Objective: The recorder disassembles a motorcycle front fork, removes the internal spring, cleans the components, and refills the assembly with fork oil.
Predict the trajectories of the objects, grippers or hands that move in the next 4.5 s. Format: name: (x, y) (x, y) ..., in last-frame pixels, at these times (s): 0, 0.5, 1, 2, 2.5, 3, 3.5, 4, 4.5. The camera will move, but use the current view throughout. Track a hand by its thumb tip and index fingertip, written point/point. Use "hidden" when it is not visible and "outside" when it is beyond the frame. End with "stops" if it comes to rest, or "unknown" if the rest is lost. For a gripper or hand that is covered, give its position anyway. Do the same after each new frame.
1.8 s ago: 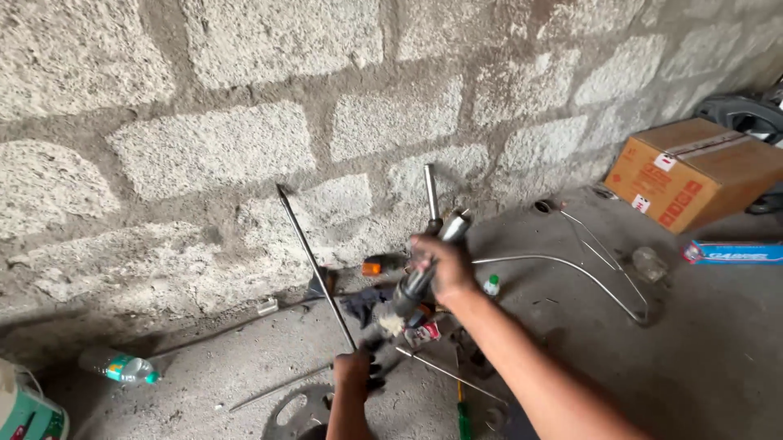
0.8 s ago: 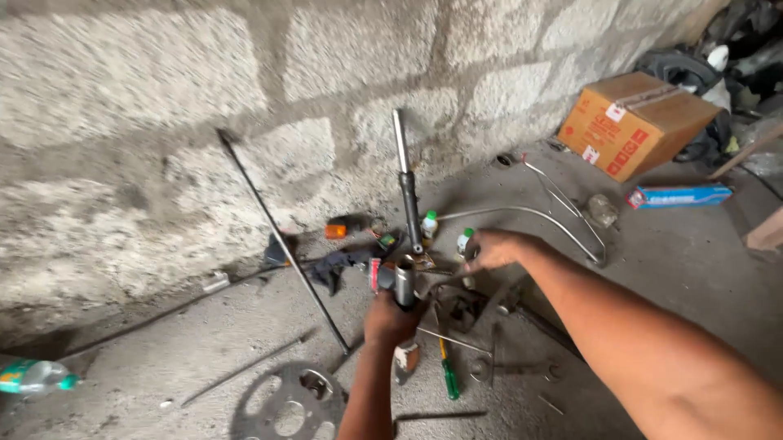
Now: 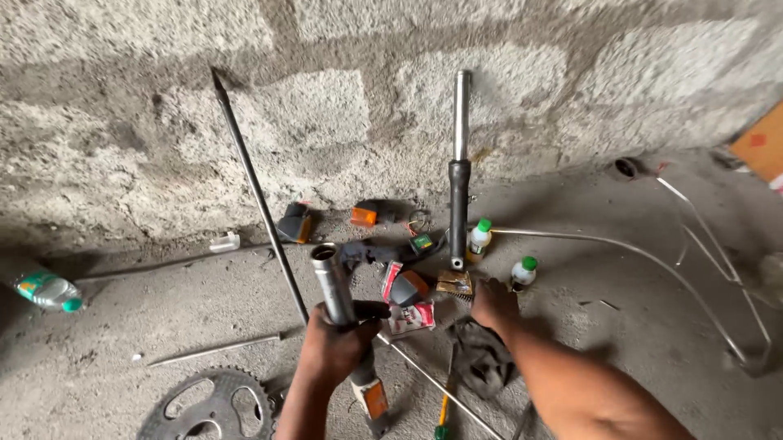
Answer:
fork leg with chrome tube and orange reflector: (354, 346) (365, 339) (379, 358) (397, 355) (370, 361) (373, 354) (386, 357) (391, 367) (378, 364)
long metal coil spring: (462, 293) (447, 278) (431, 288) (359, 336) (330, 354) (323, 331) (372, 358) (365, 373) (452, 88)
dark greasy rag: (480, 357) (480, 357) (480, 357) (480, 357) (480, 357) (496, 365) (436, 331) outside outside
left hand: (379, 323)/(384, 310) (389, 312)/(396, 298) (397, 324)/(405, 316) (433, 317)/(427, 319) (402, 318)/(386, 315) (406, 310)/(386, 308) (416, 316)/(394, 305) (433, 338)/(417, 327) (408, 318)/(397, 317)
right hand: (471, 306)/(479, 289) (462, 276)/(470, 279) (557, 387)/(565, 375) (448, 328)/(461, 266) (549, 354)/(536, 335) (509, 403)/(508, 370) (429, 338)/(427, 305) (486, 318)/(487, 292) (497, 146)/(501, 191)

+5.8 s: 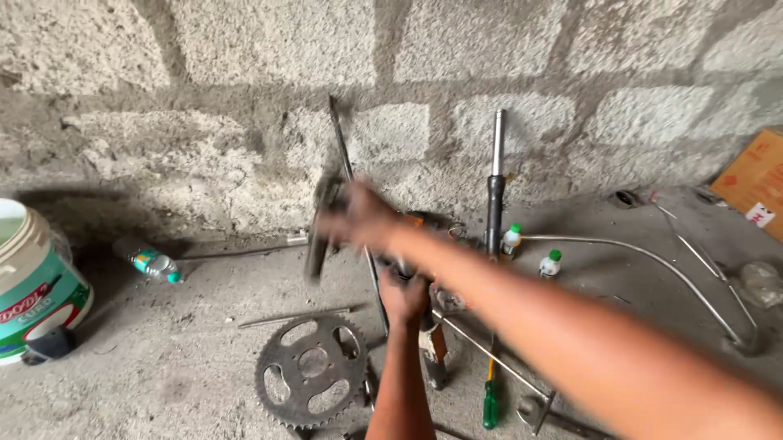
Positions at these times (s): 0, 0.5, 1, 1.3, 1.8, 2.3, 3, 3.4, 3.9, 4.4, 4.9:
fork leg with chrome tube and orange reflector: (423, 318) (425, 284) (425, 279) (428, 277) (421, 278) (429, 281) (429, 277) (425, 274) (415, 265) (414, 275) (417, 284)
long metal coil spring: (324, 220) (506, 107) (496, 193) (489, 173) (468, 137) (457, 167) (436, 212) (427, 208) (412, 203) (408, 203) (404, 205)
small plastic bottle of fork oil: (510, 242) (510, 242) (510, 242) (510, 242) (510, 242) (510, 242) (510, 242) (510, 242) (504, 236) (516, 258) (453, 235)
left hand: (425, 260)/(420, 270) (448, 244)/(444, 265) (446, 246)/(440, 261) (450, 246)/(444, 262) (444, 242)/(437, 257) (453, 247)/(447, 259) (451, 246)/(442, 254) (445, 239)/(420, 243) (438, 234)/(405, 242) (436, 237)/(408, 240) (449, 243)/(423, 229)
right hand: (317, 232)/(341, 188) (487, 129)/(491, 119) (521, 196)/(493, 179) (525, 173)/(482, 161) (479, 150)/(453, 158) (472, 153)/(429, 119) (491, 224)/(475, 197) (542, 237)/(533, 215) (517, 247)/(509, 226) (504, 247)/(514, 232) (434, 207)/(453, 198)

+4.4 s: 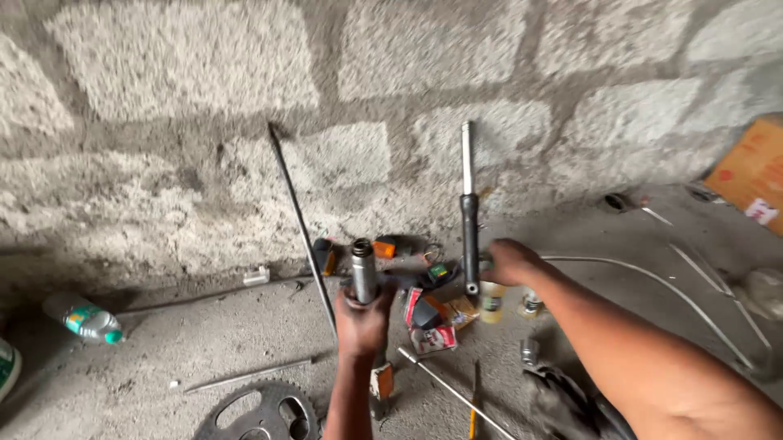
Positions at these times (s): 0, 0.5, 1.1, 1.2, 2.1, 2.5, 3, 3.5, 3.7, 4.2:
fork leg with chrome tube and orange reflector: (372, 330) (372, 347) (379, 345) (380, 347) (383, 343) (385, 340) (386, 341) (388, 338) (388, 340) (383, 346)
long metal coil spring: (362, 246) (352, 254) (368, 253) (370, 253) (382, 252) (387, 250) (385, 250) (383, 247) (383, 247) (374, 252)
small plastic bottle of fork oil: (492, 297) (406, 300) (396, 318) (399, 318) (404, 317) (405, 317) (405, 314) (405, 306) (403, 306) (428, 262)
green bottle cap: hidden hidden hidden hidden (418, 254) (436, 242) (457, 228) hidden hidden hidden
left hand: (394, 285)/(366, 287) (406, 298)/(378, 277) (415, 307)/(399, 298) (416, 307)/(403, 295) (425, 312)/(411, 297) (426, 313)/(415, 298) (424, 313)/(411, 297) (421, 311)/(408, 297) (421, 311)/(404, 294) (406, 286)/(393, 312)
right hand: (483, 278)/(493, 259) (390, 251)/(413, 236) (402, 265)/(400, 249) (401, 267)/(394, 246) (436, 268)/(411, 257) (414, 273)/(416, 246) (460, 254)/(439, 228) (413, 318)/(420, 273) (407, 311)/(413, 276) (426, 250)/(429, 192)

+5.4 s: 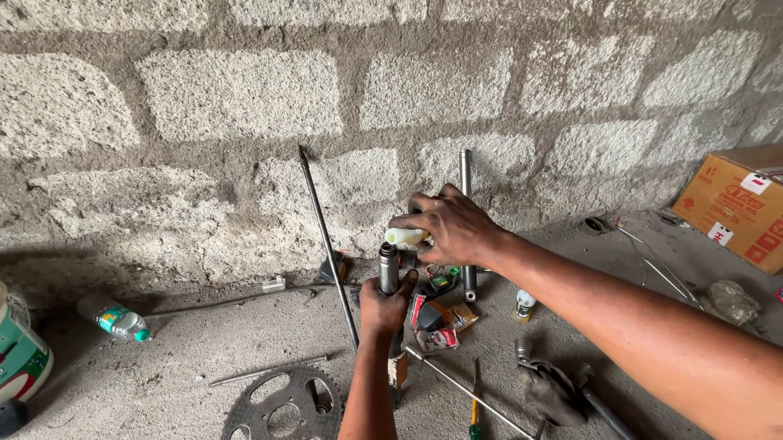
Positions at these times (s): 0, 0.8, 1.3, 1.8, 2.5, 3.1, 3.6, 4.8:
long metal coil spring: (388, 249) (388, 248) (388, 249) (388, 248) (386, 247) (368, 245) (372, 244) (388, 256)
small plastic bottle of fork oil: (418, 236) (418, 231) (420, 232) (418, 233) (428, 275) (460, 352) (462, 338) (462, 338)
left hand: (414, 275)/(402, 293) (415, 274)/(393, 287) (416, 275)/(396, 289) (416, 275)/(400, 296) (413, 278)/(401, 300) (404, 278)/(387, 292) (403, 282)/(397, 292) (415, 321)/(412, 310)
right hand: (420, 259)/(394, 223) (416, 258)/(391, 222) (415, 259)/(392, 222) (415, 257)/(391, 224) (426, 289)/(414, 250) (472, 362)/(453, 327) (406, 288)/(388, 275) (363, 289)/(374, 291)

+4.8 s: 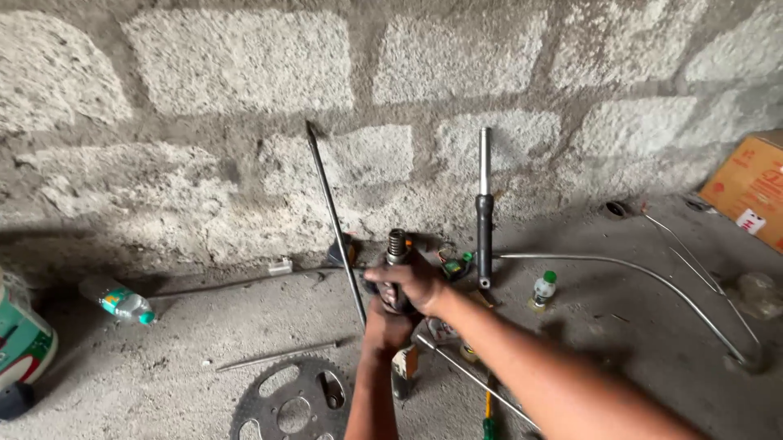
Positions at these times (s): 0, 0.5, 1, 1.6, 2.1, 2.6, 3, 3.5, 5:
fork leg with chrome tube and orange reflector: (400, 320) (410, 324) (412, 332) (414, 321) (409, 315) (405, 311) (405, 307) (402, 318) (403, 324)
long metal coil spring: (398, 243) (411, 247) (415, 254) (420, 252) (411, 238) (408, 229) (407, 227) (396, 238) (402, 241)
small plastic bottle of fork oil: (470, 347) (470, 347) (470, 347) (470, 347) (470, 347) (470, 347) (470, 327) (443, 230) (431, 243)
left hand: (426, 310)/(422, 298) (425, 305)/(410, 300) (431, 313)/(421, 306) (442, 320)/(436, 310) (431, 319)/(424, 312) (433, 315)/(424, 313) (431, 311)/(424, 313) (427, 272)/(416, 287) (426, 265)/(416, 280)
right hand: (372, 279)/(383, 280) (384, 271)/(390, 282) (389, 278)/(403, 280) (391, 279)/(398, 274) (426, 218)/(411, 221) (480, 362)/(484, 314) (462, 342)/(473, 326) (421, 235)/(441, 204) (424, 234)/(400, 214)

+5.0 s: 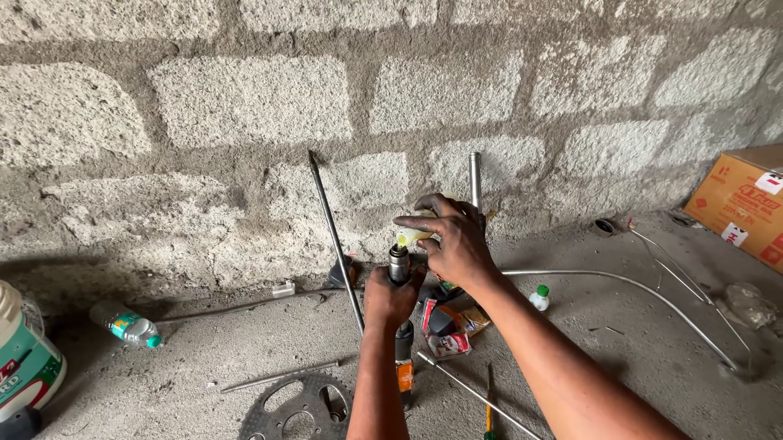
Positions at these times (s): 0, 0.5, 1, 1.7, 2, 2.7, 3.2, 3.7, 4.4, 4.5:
right hand: (419, 243)/(397, 225) (420, 241)/(398, 225) (419, 240)/(398, 222) (419, 238)/(399, 221) (420, 237)/(399, 221) (415, 254)/(403, 230) (421, 234)/(423, 208) (412, 240)/(420, 211) (415, 235)/(422, 203) (414, 234)/(416, 207)

